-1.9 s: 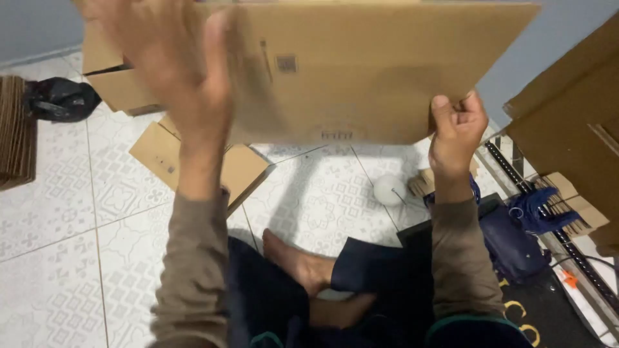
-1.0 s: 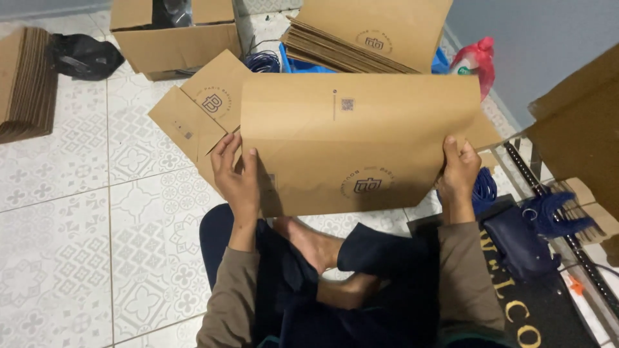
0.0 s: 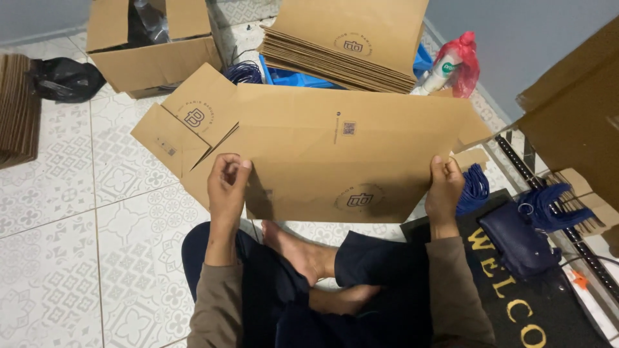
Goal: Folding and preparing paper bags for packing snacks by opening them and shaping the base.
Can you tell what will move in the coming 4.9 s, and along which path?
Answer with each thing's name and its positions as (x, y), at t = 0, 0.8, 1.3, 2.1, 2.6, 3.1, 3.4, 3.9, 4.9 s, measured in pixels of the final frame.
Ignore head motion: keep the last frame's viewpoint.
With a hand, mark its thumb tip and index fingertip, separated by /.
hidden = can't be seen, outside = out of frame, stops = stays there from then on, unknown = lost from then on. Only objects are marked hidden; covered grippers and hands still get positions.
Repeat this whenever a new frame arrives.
brown Paris Baguette paper bag: (343, 153) (316, 155) (286, 180) (289, 202) (277, 196) (272, 179) (270, 185) (300, 191) (289, 182)
left hand: (247, 161)/(243, 162) (289, 173)/(270, 135) (297, 175)/(299, 129) (266, 146)/(265, 150) (219, 117)/(217, 118) (187, 108)/(182, 109) (175, 106)/(170, 107) (209, 140)/(206, 136) (310, 173)/(316, 173)
right hand: (437, 156)/(434, 158) (341, 189)/(363, 136) (289, 190)/(293, 149) (295, 167)/(295, 170) (333, 176)/(334, 174) (359, 181)/(367, 186) (376, 181)/(381, 185) (385, 177)/(392, 176) (359, 203)/(367, 192)

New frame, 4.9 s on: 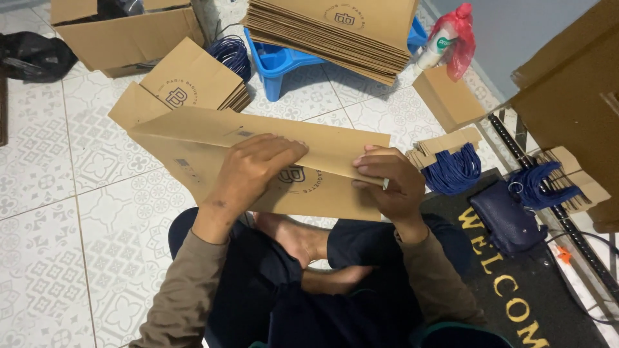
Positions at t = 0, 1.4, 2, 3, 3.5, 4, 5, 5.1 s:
brown Paris Baguette paper bag: (276, 162) (326, 161) (274, 102) (307, 95) (282, 102) (278, 112) (291, 151) (302, 152)
left hand: (298, 153)/(305, 153) (202, 123)/(203, 119) (205, 67)/(209, 64) (235, 66)/(241, 67) (221, 67)/(217, 70) (203, 90)/(204, 89) (229, 139)/(231, 124) (234, 141)/(239, 131)
right hand: (350, 184)/(358, 171) (454, 102)/(453, 110) (403, 172)/(403, 173) (363, 163)/(357, 135) (343, 150)/(363, 106) (319, 146)/(359, 99) (366, 147)/(367, 142) (367, 149)/(368, 145)

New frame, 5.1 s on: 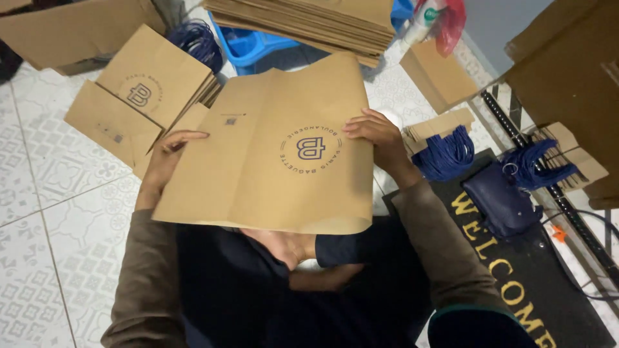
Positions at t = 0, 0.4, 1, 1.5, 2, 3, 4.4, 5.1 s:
brown Paris Baguette paper bag: (276, 150) (288, 146) (296, 156) (302, 151) (301, 155) (297, 155) (303, 184) (301, 178)
left hand: (199, 142)/(204, 131) (222, 150)/(225, 142) (242, 170)/(247, 157) (251, 174)/(251, 165) (275, 153)/(274, 137) (257, 166)/(240, 151) (295, 177)/(288, 157) (296, 178)/(282, 153)
right hand: (346, 143)/(347, 138) (348, 147)/(344, 139) (347, 158)/(331, 151) (271, 158)/(274, 137) (278, 151)/(277, 133) (344, 138)/(350, 119) (305, 154)/(291, 136) (302, 76)/(305, 63)

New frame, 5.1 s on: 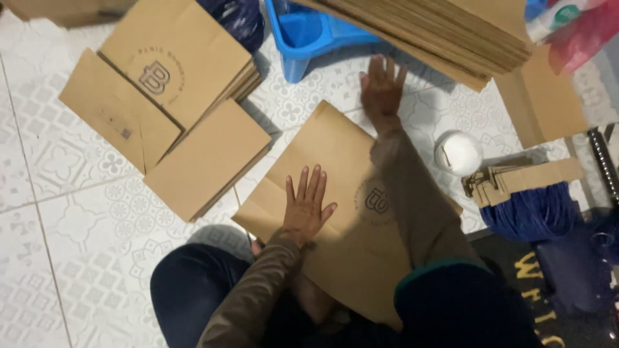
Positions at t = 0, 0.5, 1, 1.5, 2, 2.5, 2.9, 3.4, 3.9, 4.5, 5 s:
left hand: (336, 205)/(325, 173) (338, 204)/(325, 173) (336, 206)/(323, 174) (336, 205)/(323, 173) (337, 205)/(325, 173) (335, 205)/(324, 173) (337, 207)/(324, 174) (334, 206)/(323, 173) (335, 206)/(323, 173) (336, 202)/(324, 169) (317, 293)/(344, 274)
right hand: (363, 71)/(373, 56) (348, 111)/(345, 87) (311, 115)/(322, 93) (355, 126)/(368, 105) (383, 137)/(398, 118) (362, 122)/(373, 103) (353, 121)/(366, 102) (349, 177)/(355, 154) (407, 185)/(416, 172) (428, 190)/(445, 180) (439, 201)/(440, 192)

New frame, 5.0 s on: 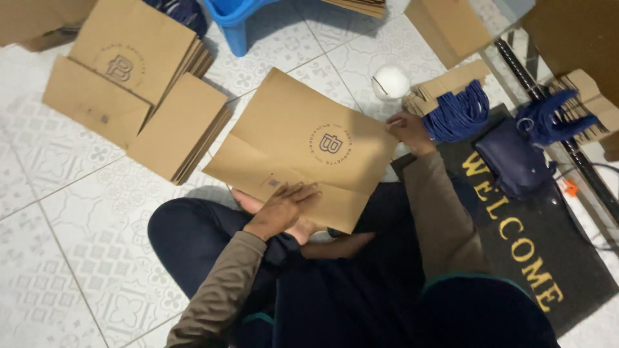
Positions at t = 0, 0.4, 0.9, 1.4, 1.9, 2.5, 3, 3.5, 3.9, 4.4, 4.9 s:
brown Paris Baguette paper bag: (305, 150) (314, 163) (304, 121) (280, 109) (305, 109) (313, 96) (273, 96) (263, 109) (253, 108) (265, 97) (272, 99)
left hand: (298, 217)/(317, 196) (300, 221)/(314, 213) (231, 168)/(229, 158) (234, 162)/(227, 154) (228, 149)/(174, 122) (273, 144)/(262, 136) (250, 172)/(246, 151) (206, 144)/(235, 129) (192, 151)/(211, 134) (230, 141)/(216, 131) (222, 132)/(215, 123)
right hand: (389, 125)/(389, 119) (416, 106)/(414, 98) (403, 100)/(401, 95) (382, 112)/(395, 76) (393, 100)/(396, 77) (413, 90)/(426, 59) (363, 109)/(362, 107) (319, 121)/(329, 109) (319, 119)/(320, 98) (338, 110)/(348, 80) (329, 91)/(335, 98)

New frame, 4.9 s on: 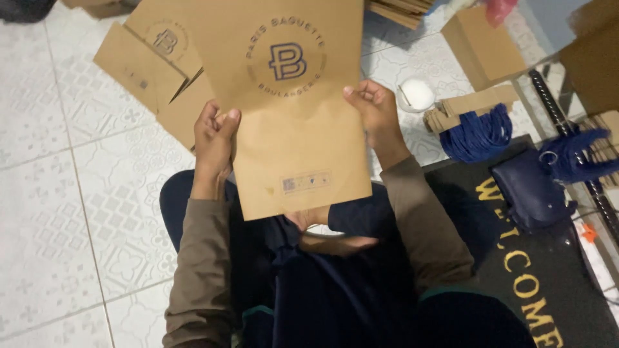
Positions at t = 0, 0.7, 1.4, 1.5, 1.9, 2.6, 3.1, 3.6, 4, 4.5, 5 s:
brown Paris Baguette paper bag: (288, 87) (261, 98) (162, 197) (164, 196) (200, 142) (215, 108) (304, 102) (272, 127) (232, 122) (203, 142) (282, 134)
left hand: (237, 110)/(232, 101) (209, 144)/(209, 137) (195, 281)/(187, 253) (199, 302)/(185, 276) (185, 297)/(188, 283) (214, 243)/(194, 216) (166, 175)/(193, 125) (207, 152)/(205, 141) (162, 160)/(156, 142) (149, 161)/(137, 150) (209, 148)/(199, 136)
right hand: (342, 87)/(348, 95) (319, 100)/(325, 95) (217, 195)/(224, 188) (217, 192)/(224, 185) (257, 149)/(262, 135) (284, 130)/(289, 113) (362, 128)/(369, 114) (328, 148)/(334, 127) (310, 105)/(313, 106) (268, 102)/(272, 80) (355, 131)/(369, 94)

